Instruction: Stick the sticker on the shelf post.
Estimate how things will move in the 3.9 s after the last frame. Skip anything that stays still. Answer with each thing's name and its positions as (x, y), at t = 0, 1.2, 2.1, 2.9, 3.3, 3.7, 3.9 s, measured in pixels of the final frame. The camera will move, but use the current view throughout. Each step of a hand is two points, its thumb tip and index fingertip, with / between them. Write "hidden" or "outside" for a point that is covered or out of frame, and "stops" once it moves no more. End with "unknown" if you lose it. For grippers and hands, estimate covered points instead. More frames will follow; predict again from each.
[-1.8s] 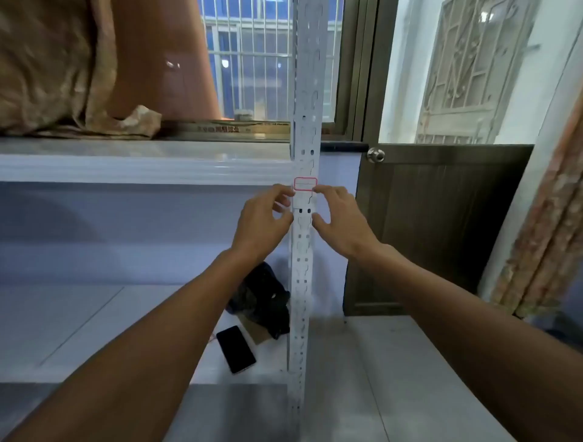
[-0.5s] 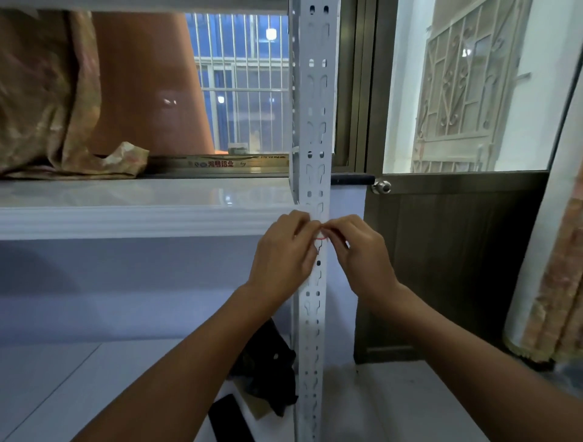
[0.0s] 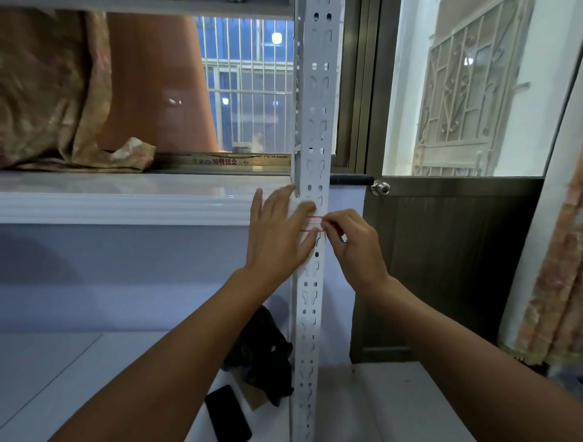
left hand: (315, 226)/(308, 208) (318, 213)/(296, 193) (315, 213)/(295, 195) stops
right hand: (326, 224)/(324, 220) (324, 221)/(327, 221) (323, 230)/(335, 234) (327, 223)/(327, 210) (321, 223)/(322, 221) (331, 238)/(335, 236) (346, 248)/(347, 246)

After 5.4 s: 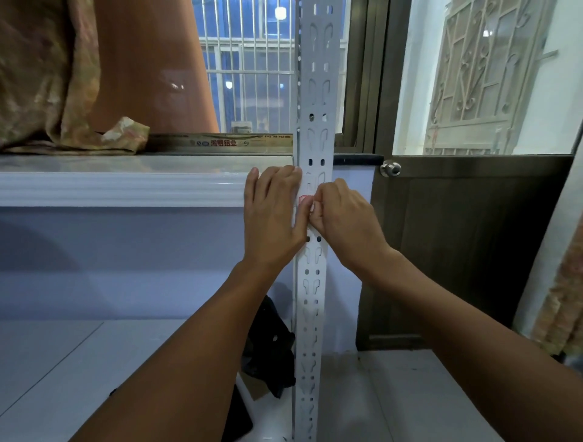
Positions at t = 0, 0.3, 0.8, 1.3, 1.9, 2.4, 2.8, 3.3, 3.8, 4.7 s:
right hand: (313, 196)/(323, 203) (321, 205)/(322, 192) (320, 197)/(328, 199) (351, 228)/(357, 231) (333, 206)/(334, 195) (322, 205)/(328, 203) (319, 209)/(322, 197) (320, 224)/(327, 221) (318, 213)/(318, 200) (318, 214)/(326, 212)

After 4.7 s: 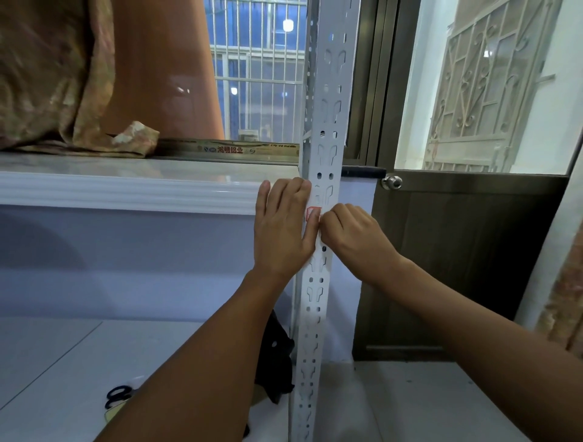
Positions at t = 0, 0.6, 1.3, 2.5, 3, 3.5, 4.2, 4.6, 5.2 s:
left hand: (313, 207)/(305, 186) (314, 205)/(305, 186) (314, 205)/(305, 187) (318, 206)/(305, 187) (312, 207)/(300, 190) (316, 207)/(304, 188) (316, 205)/(305, 188) (318, 206)/(306, 188) (326, 219)/(306, 191)
right hand: (323, 225)/(331, 224) (326, 226)/(329, 218) (319, 219)/(328, 219) (348, 231)/(356, 239) (339, 229)/(336, 214) (334, 236)/(339, 219) (331, 226)/(341, 229) (327, 231)/(333, 222) (335, 230)/(340, 228)

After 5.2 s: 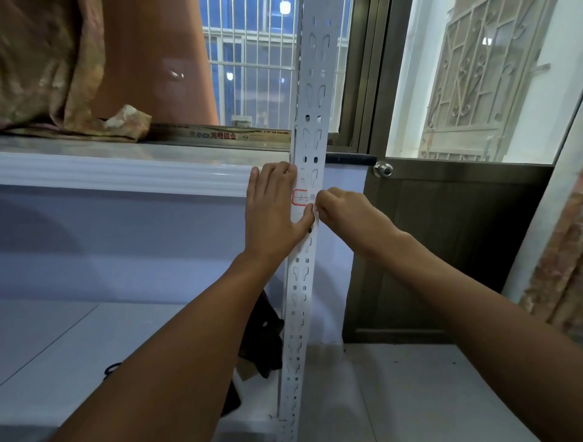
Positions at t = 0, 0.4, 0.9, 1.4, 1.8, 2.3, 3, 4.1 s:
right hand: (321, 213)/(325, 210) (322, 215)/(320, 202) (321, 205)/(322, 207) (314, 209)/(319, 207) (311, 205)/(320, 208) (309, 204)/(319, 207) (312, 198)/(320, 213) (316, 197)/(321, 211)

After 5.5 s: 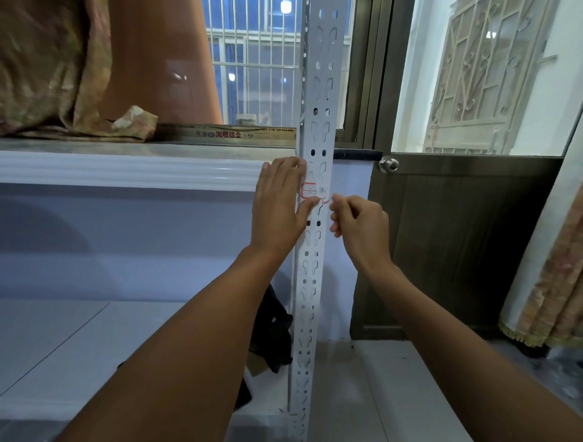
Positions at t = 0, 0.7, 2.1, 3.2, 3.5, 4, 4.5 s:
left hand: (318, 194)/(301, 169) (308, 196)/(302, 170) (305, 198)/(301, 169) (300, 201)/(303, 185) (300, 202)/(303, 186) (299, 202)/(302, 187) (302, 202)/(302, 182)
right hand: (337, 195)/(331, 210) (321, 192)/(325, 202) (326, 209)/(332, 230) (316, 189)/(313, 194) (317, 187)/(316, 194) (302, 194)/(318, 186) (313, 191)/(314, 191)

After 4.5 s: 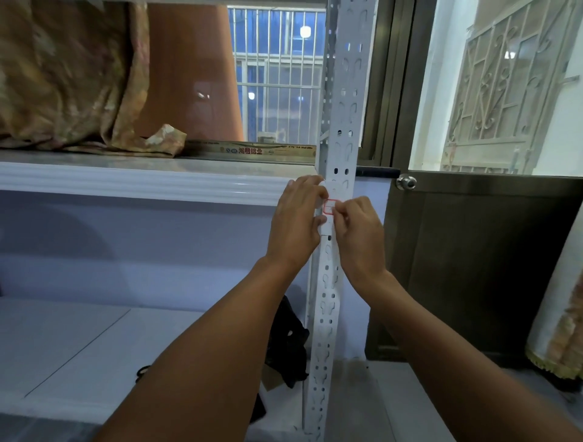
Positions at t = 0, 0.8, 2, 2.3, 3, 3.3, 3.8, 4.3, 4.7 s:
left hand: (325, 218)/(325, 199) (327, 219)/(326, 202) (325, 203)/(327, 205) (326, 200)/(324, 202) (318, 206)/(322, 200) (312, 210)/(320, 202) (318, 206)/(318, 197) (320, 201)/(321, 201) (323, 211)/(319, 197)

